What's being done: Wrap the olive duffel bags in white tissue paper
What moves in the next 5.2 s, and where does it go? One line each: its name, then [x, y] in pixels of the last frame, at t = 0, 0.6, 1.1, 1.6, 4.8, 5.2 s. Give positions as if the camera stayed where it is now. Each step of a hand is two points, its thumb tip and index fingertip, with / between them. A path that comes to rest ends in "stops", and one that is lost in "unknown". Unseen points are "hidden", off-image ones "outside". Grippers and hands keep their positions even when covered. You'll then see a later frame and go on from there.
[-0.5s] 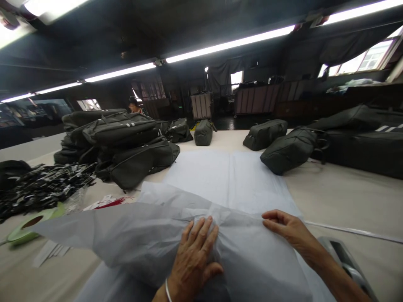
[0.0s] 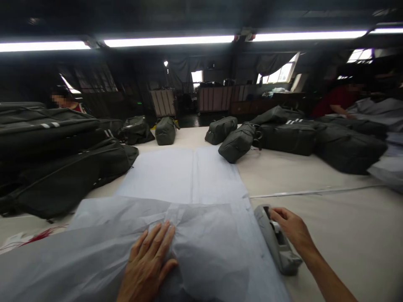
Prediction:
olive duffel bag in white tissue paper: [129, 252] [139, 251] [125, 268] [129, 260] [46, 247] [65, 239]
left hand: [173, 256]/[174, 230] [174, 257]/[175, 228] [175, 258]/[170, 230] [178, 260]/[169, 234] [48, 250]/[49, 263] [24, 258]/[41, 256]
right hand: [268, 211]/[268, 212] [288, 243]/[285, 245] [291, 271]/[296, 275] [207, 228]/[213, 225] [21, 240]/[32, 232] [66, 223]/[75, 225]

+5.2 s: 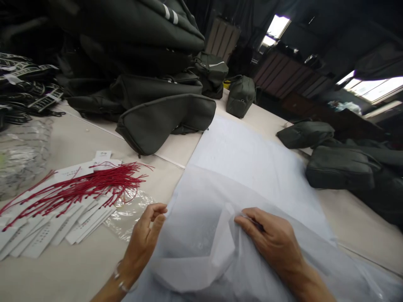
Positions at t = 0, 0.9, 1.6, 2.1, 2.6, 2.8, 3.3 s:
olive duffel bag in white tissue paper: [246, 243] [244, 239] [280, 272] [302, 295] outside outside outside
left hand: [165, 216]/[166, 212] [147, 198]/[167, 197] [190, 209]/[184, 187] [217, 203]/[211, 173] [285, 211]/[269, 207] [286, 255]/[280, 230] outside
right hand: [240, 217]/[242, 220] [235, 218]/[234, 220] [320, 266]/[308, 234] [300, 257]/[302, 262] [321, 274]/[322, 282] [325, 284]/[328, 291] [324, 280]/[323, 281]

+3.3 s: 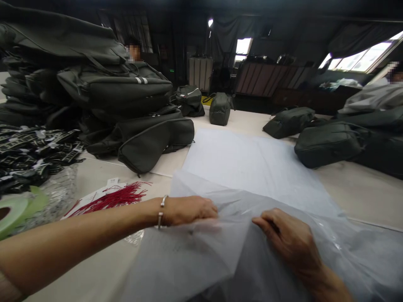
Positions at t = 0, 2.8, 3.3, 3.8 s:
olive duffel bag in white tissue paper: [271, 250] hidden hidden [284, 264]
right hand: [256, 222]/[260, 224] outside unknown

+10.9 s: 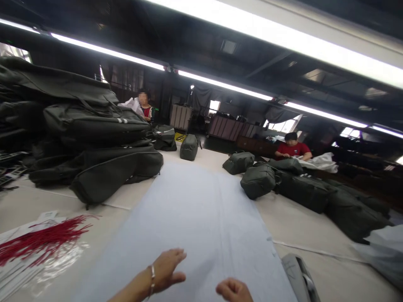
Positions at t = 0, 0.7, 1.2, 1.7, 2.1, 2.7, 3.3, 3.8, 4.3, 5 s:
white tissue paper sheet: [192, 231] [192, 231] [196, 205] [196, 214] [196, 212] [195, 225] [196, 213] [198, 210] [193, 211] [195, 206]
left hand: [182, 282]/[185, 260] [207, 221]/[207, 211] [198, 204]/[198, 202] [202, 225]/[202, 215] [199, 219]/[199, 219] [190, 221]/[187, 210] [184, 213]/[178, 206] [202, 194]/[216, 199] [211, 210]/[206, 199] [199, 203]/[200, 201]
right hand: [218, 279]/[219, 290] [232, 217]/[232, 212] [243, 206]/[242, 211] unknown

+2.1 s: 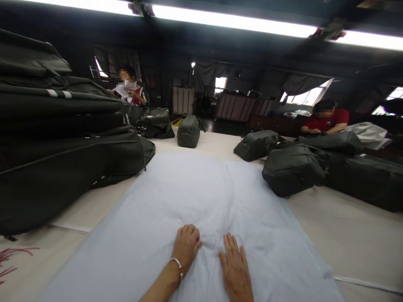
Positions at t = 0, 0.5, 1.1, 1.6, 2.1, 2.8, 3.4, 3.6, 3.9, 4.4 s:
white tissue paper sheet: [195, 226] [193, 250] [188, 243] [191, 239] [189, 228] [193, 215] stops
left hand: [199, 240]/[199, 239] [184, 243]/[181, 224] [169, 240]/[163, 223] [196, 212]/[223, 215] [217, 226]/[210, 205] [199, 214]/[201, 208] [203, 218]/[206, 213] [207, 220]/[209, 221] [209, 228]/[212, 214] [208, 240]/[207, 222]
right hand: [218, 254]/[223, 238] [263, 266]/[271, 267] [305, 260]/[310, 266] [270, 230]/[277, 236] [262, 228]/[267, 221] [235, 228]/[234, 218] [207, 226]/[206, 215] [208, 225]/[207, 214] [222, 216]/[225, 203] [209, 219]/[211, 206]

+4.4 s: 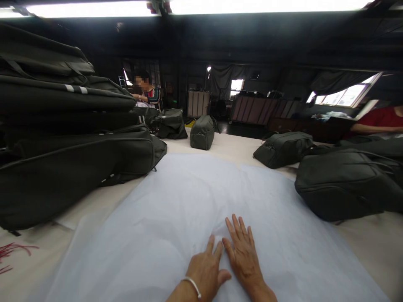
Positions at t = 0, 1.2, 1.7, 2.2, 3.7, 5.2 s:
white tissue paper sheet: [201, 228] [193, 241] [190, 243] [187, 243] [185, 245] [177, 257]
left hand: [223, 270]/[222, 242] [211, 267]/[209, 233] [225, 272]/[217, 231] [239, 285]/[230, 242] [236, 296]/[227, 244] [225, 294]/[229, 253]

